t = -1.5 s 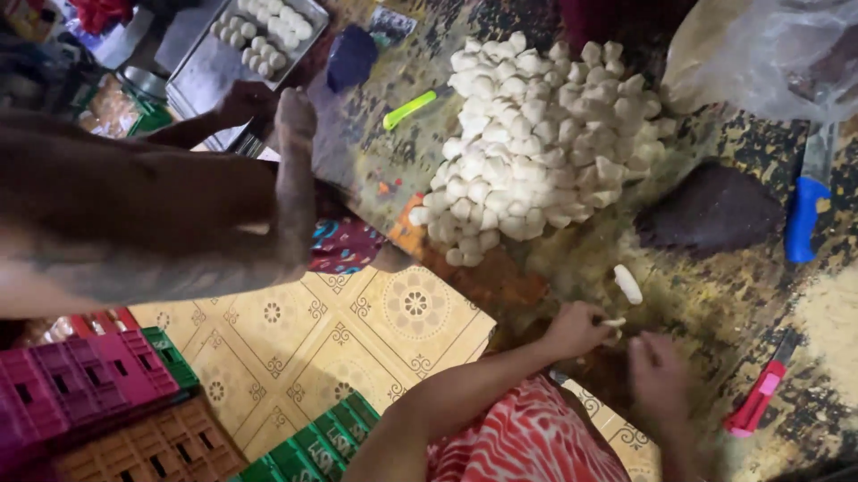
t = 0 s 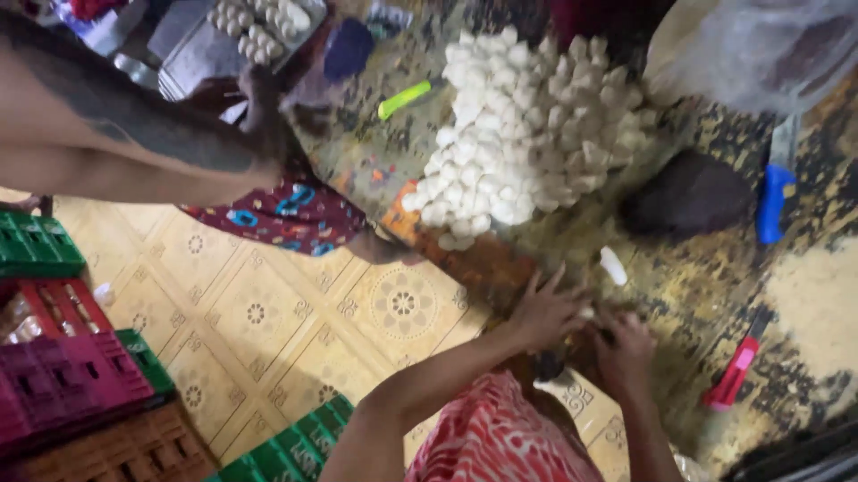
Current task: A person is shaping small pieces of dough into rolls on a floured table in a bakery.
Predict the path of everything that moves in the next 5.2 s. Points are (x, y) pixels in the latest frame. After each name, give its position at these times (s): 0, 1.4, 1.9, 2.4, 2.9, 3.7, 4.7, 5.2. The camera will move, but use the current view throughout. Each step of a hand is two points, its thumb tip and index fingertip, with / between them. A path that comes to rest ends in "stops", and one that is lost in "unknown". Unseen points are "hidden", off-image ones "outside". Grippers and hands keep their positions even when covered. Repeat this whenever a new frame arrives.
small white dough roll: (587, 313) (633, 269) stops
small white dough roll: hidden hidden hidden (525, 262) (585, 314) (590, 306) (580, 314) (583, 315)
left hand: (589, 316)/(592, 298) (559, 321)/(573, 294) (493, 215)/(509, 203) (533, 255)/(536, 246) (593, 309)/(593, 301) (592, 308)/(601, 297) (591, 314)/(595, 299) (594, 317)/(596, 301)
right hand: (597, 327)/(605, 315) (644, 278)/(651, 279) (653, 282)/(659, 276) (694, 227)/(708, 214) (664, 290)/(662, 291) (603, 310)/(607, 300) (593, 327)/(596, 318) (593, 325)/(599, 310)

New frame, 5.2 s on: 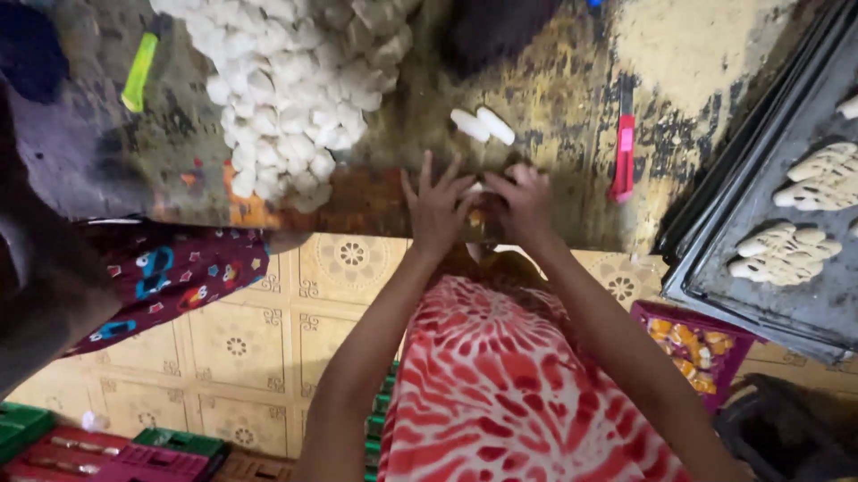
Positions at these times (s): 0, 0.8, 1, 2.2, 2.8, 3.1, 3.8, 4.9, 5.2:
small white dough roll: (477, 189) (470, 182) (467, 141) (477, 149) stops
small white dough roll: hidden hidden hidden (461, 185) (464, 189) (463, 189) (470, 192) (464, 202) (460, 205)
left hand: (480, 192)/(474, 174) (457, 220)/(445, 183) (430, 218)/(421, 191) (457, 189)/(456, 177) (463, 187)/(465, 190) (469, 200)/(454, 168) (464, 197)/(459, 177) (456, 209)/(457, 194) (452, 202)/(445, 183)
right hand: (488, 195)/(485, 178) (479, 191)/(479, 189) (472, 153)/(477, 140) (474, 144)/(474, 136) (482, 209)/(473, 194) (478, 197)/(472, 181) (481, 194)/(474, 178) (479, 211)/(467, 199) (473, 212)/(473, 207)

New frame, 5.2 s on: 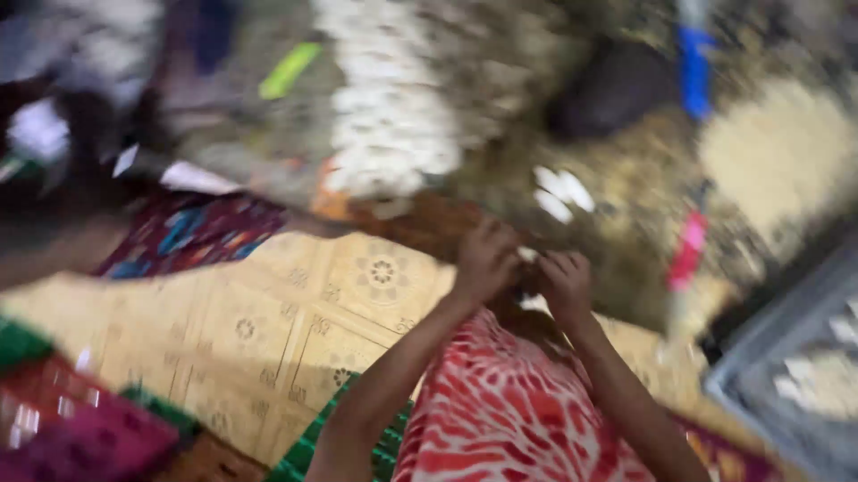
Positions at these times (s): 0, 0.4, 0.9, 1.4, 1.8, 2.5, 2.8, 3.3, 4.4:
small white dough roll: (527, 254) (573, 214) (575, 216) stops
small white dough roll: hidden hidden hidden hidden (511, 249) (536, 245) (541, 240) (541, 254) (540, 258)
left hand: (519, 250)/(518, 232) (551, 230)/(555, 215) (410, 214)/(408, 210) (428, 206)/(439, 198) (514, 251)/(511, 240) (536, 248)/(530, 250) (537, 255)/(539, 250) (534, 269)/(536, 241) (537, 268)/(540, 246)
right hand: (537, 265)/(539, 260) (579, 226)/(587, 230) (570, 206)/(573, 197) (565, 143)/(571, 135) (559, 180)/(562, 177) (541, 277)/(535, 254) (550, 260)/(545, 230) (542, 263)/(544, 243) (551, 267)/(548, 253)

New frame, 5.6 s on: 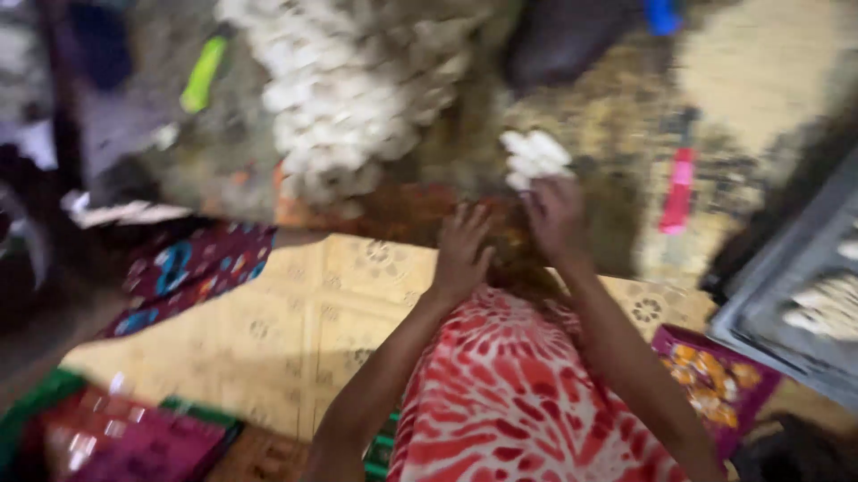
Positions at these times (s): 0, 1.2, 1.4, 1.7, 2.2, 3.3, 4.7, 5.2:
small white dough roll: hidden (478, 212) (494, 216) (489, 216) (489, 223) (493, 227) (538, 225) hidden
left hand: (490, 248)/(489, 220) (484, 211)/(486, 206) (492, 217)/(493, 208) (494, 223)/(490, 214) (491, 235)/(487, 218) (490, 227)/(487, 207) (511, 227)/(512, 204) (536, 223)/(542, 205)
right hand: (523, 199)/(530, 190) (512, 155)/(521, 166) (512, 226)/(509, 209) (503, 246)/(494, 225) (503, 235)/(494, 212) (501, 230)/(501, 218) (536, 233)/(540, 231) (572, 205)/(582, 192)

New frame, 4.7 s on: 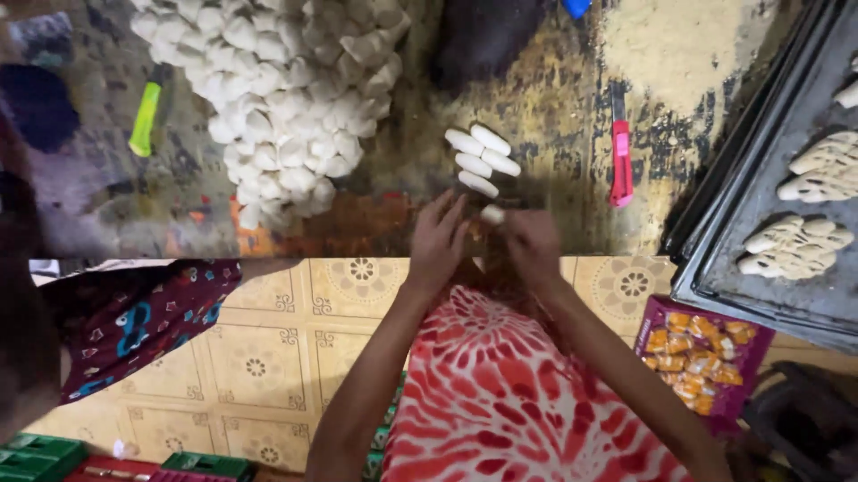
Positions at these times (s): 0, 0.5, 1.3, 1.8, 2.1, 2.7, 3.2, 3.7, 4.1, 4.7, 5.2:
red utility knife: (621, 158) (621, 158) (561, 191) (532, 228) (523, 214) (525, 224) (513, 204) (521, 231) (507, 226) (501, 222) (490, 203)
left hand: (468, 220)/(463, 198) (488, 213)/(489, 194) (499, 173)/(490, 134) (494, 171)/(483, 134) (497, 177)/(496, 144) (494, 169)/(495, 139) (490, 164)/(489, 135) (489, 170)/(489, 140) (485, 171)/(485, 144) (472, 173)/(469, 144) (461, 164)/(460, 138)
right hand: (491, 222)/(495, 220) (523, 190)/(530, 176) (556, 201)/(554, 196) (519, 210)/(532, 181) (507, 207)/(509, 197) (501, 206)/(499, 169) (496, 192)/(494, 154) (500, 224)/(495, 188) (491, 211)/(488, 176) (480, 209)/(478, 169) (473, 199)/(469, 159)

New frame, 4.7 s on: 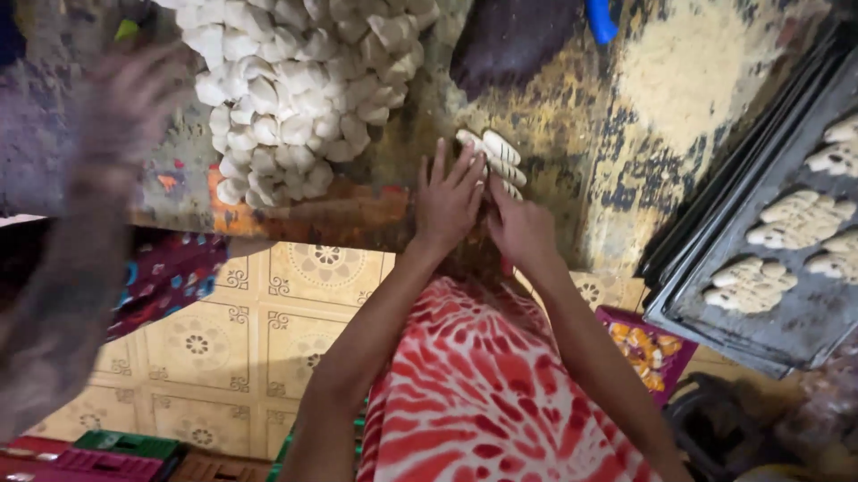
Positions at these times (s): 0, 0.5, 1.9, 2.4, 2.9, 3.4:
red utility knife: (501, 234) (493, 214) (581, 195) (573, 202) stops
cluster of dough rolls: (495, 162) (495, 162) (502, 178) (498, 191) (576, 176) (710, 51)
left hand: (483, 183)/(485, 154) (473, 173)/(476, 146) (494, 188)/(479, 133) (492, 180)/(506, 155) (564, 150)/(576, 163) (695, 107)/(735, 67)
right hand: (486, 219)/(488, 180) (480, 209)/(481, 169) (570, 196)/(599, 170) (492, 220)/(504, 167) (575, 217)/(640, 190) (614, 279)/(642, 266)

